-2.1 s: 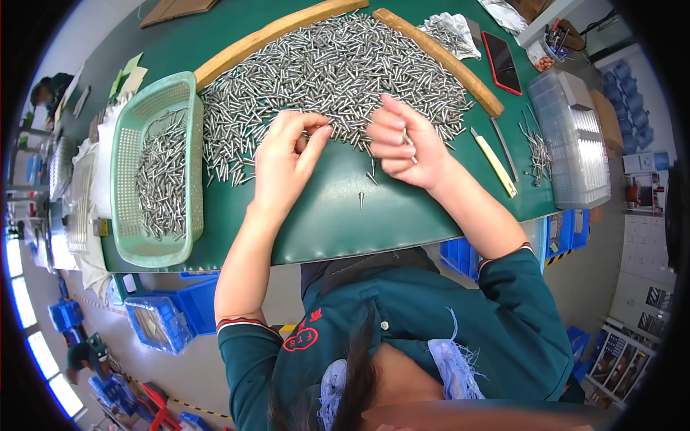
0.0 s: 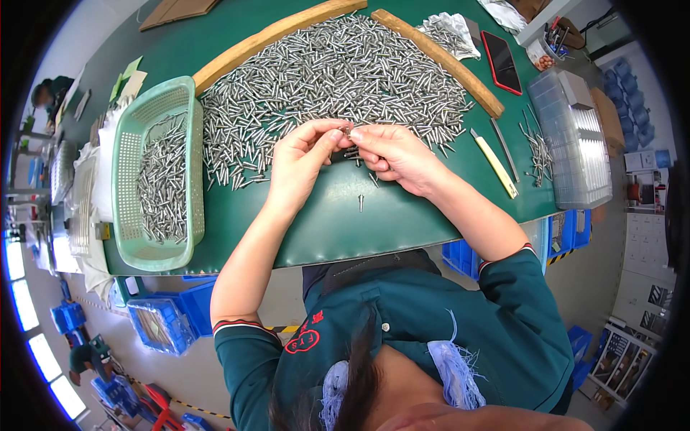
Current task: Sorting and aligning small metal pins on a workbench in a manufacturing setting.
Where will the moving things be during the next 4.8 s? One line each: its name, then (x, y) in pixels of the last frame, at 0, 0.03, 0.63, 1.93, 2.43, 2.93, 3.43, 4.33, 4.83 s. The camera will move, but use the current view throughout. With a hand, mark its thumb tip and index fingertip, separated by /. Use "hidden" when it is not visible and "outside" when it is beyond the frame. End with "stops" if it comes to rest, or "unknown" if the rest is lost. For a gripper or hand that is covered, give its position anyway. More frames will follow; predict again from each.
bunch of small metal pins: (350, 140) (350, 140) (352, 140) (369, 179) hidden hidden hidden (369, 187) (380, 191)
left hand: (337, 133)/(343, 119) (339, 133)/(345, 122) (348, 147)/(347, 119) (373, 186)/(363, 177) (342, 199)/(353, 182) (363, 166)/(364, 158) (341, 191)/(344, 179) (352, 186)/(356, 170) (363, 194)/(365, 173)
right hand: (354, 133)/(343, 146) (353, 133)/(343, 147) (352, 136)/(351, 151) (382, 180)/(380, 172) (400, 192)/(401, 183) (403, 186)/(407, 177) (407, 185)/(410, 175) (365, 193)/(362, 188) (366, 192)/(362, 191)

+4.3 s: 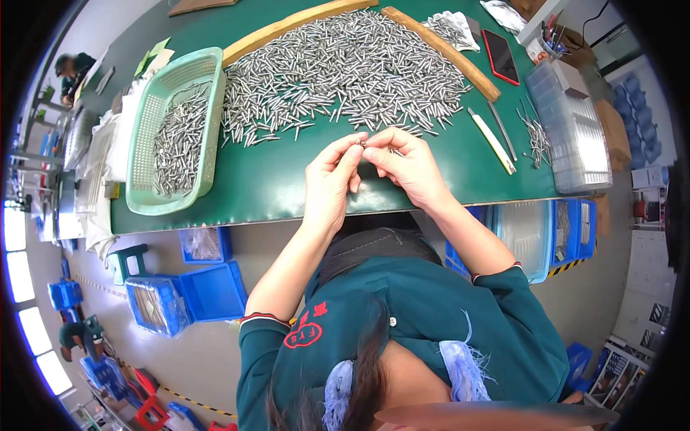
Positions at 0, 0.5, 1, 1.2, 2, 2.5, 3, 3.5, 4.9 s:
bunch of small metal pins: (372, 149) (382, 153) (398, 158) (399, 163) (384, 176) (351, 140) hidden hidden hidden
left hand: (357, 147)/(361, 135) (367, 156)/(369, 136) (316, 130)/(322, 113) (333, 145)/(326, 106) (372, 164)/(350, 107) (288, 152)/(283, 132) (313, 155)/(308, 133) (320, 149)/(285, 114) (351, 177)/(348, 170)
right hand: (368, 151)/(366, 148) (369, 150)/(366, 152) (389, 128)/(386, 143) (388, 135)/(384, 150) (364, 149)/(354, 165) (330, 108)/(325, 131) (190, 76)/(202, 73) (407, 173)/(418, 129) (384, 188)/(380, 175)

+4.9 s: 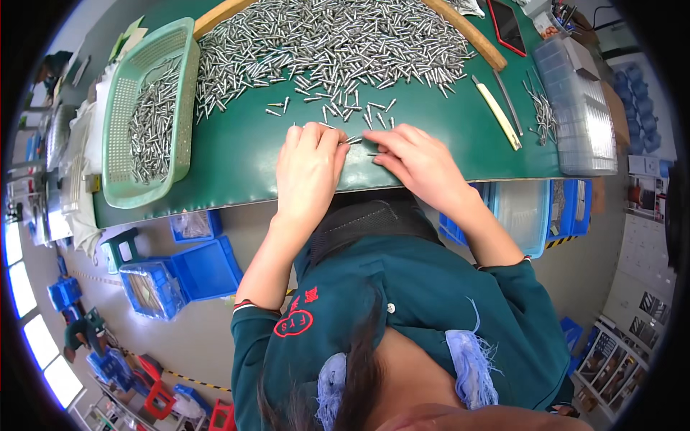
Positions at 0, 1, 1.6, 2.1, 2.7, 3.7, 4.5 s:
bunch of small metal pins: (354, 141) (340, 149) (338, 153) (332, 155) hidden (339, 199) (397, 148)
left hand: (343, 148)/(339, 140) (323, 152)/(323, 145) (321, 160)/(314, 158) (309, 160)/(310, 154) (336, 190)/(358, 195) (358, 202)/(361, 194) (320, 123)/(325, 104)
right hand: (379, 160)/(374, 146) (348, 159)/(353, 141) (343, 165)/(348, 148) (334, 167)/(335, 147) (349, 203)/(343, 190) (353, 193)/(348, 184) (380, 129)/(370, 143)

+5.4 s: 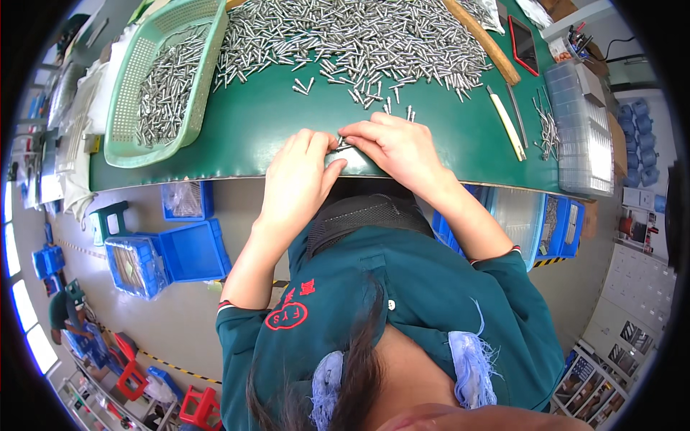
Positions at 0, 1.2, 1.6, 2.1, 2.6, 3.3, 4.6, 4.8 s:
bunch of small metal pins: (343, 143) (349, 132) (352, 142) (351, 140) (358, 164) (367, 185) (384, 153) (388, 152)
left hand: (337, 161)/(331, 143) (339, 138)/(335, 124) (338, 157)/(337, 137) (328, 156)/(331, 145) (340, 183)/(366, 188) (375, 185)/(386, 190) (376, 187)/(391, 176) (377, 186)/(391, 177)
right hand: (357, 140)/(350, 130) (356, 143)/(362, 120) (363, 153)/(371, 134) (343, 151)/(350, 122) (352, 173)/(360, 156) (382, 197)/(381, 167) (379, 124)/(366, 150) (383, 121)/(371, 148)

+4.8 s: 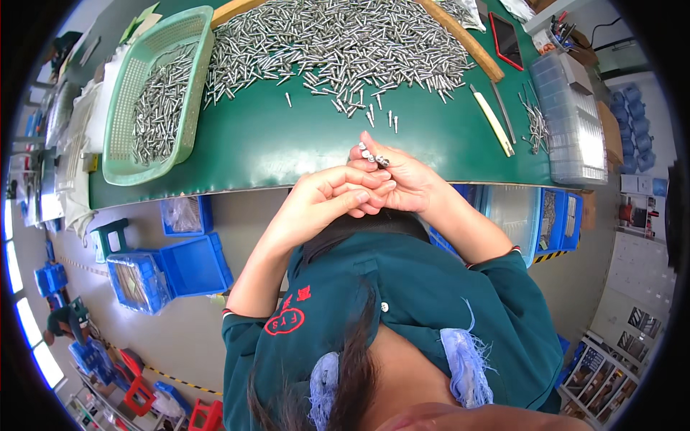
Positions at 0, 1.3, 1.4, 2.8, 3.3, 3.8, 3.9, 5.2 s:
bunch of small metal pins: (374, 158) (358, 140) (357, 141) (346, 186) (346, 182) (372, 172) (360, 172) (357, 117)
left hand: (364, 193)/(379, 183) (347, 150)/(342, 140) (347, 152)/(343, 142) (356, 188)/(366, 184) (356, 186)/(367, 183) (360, 191)/(368, 187) (363, 191)/(371, 186) (345, 130)/(350, 115)
right hand: (367, 129)/(358, 156) (370, 149)/(385, 136) (366, 153)/(381, 137) (362, 198)/(357, 173) (362, 194)/(357, 178) (346, 177)/(354, 171) (354, 149)/(364, 167) (369, 120)/(371, 112)

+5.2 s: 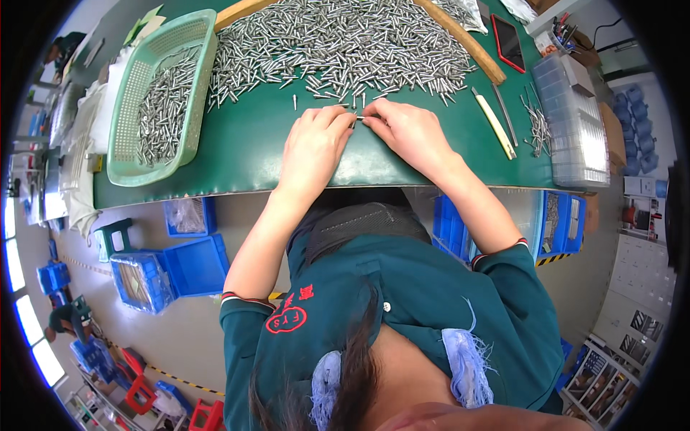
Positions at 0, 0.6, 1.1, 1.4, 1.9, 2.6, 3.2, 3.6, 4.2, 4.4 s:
bunch of small metal pins: (358, 120) (349, 129) (350, 162) (354, 164) (368, 157) (350, 166) (342, 165) (345, 176) (349, 193) (349, 194)
left hand: (346, 133)/(351, 117) (341, 146)/(340, 127) (336, 172)/(339, 162) (331, 173)/(336, 163) (330, 151)/(330, 144) (345, 174)/(344, 155) (316, 196)/(327, 191) (358, 185)/(377, 194) (357, 196)/(369, 191) (357, 197)/(368, 193)
right hand: (369, 123)/(372, 115) (363, 140)/(370, 128) (353, 175)/(350, 154) (351, 187)/(352, 151) (372, 174)/(382, 150) (365, 172)/(367, 153) (338, 175)/(348, 158) (356, 201)/(358, 184) stops

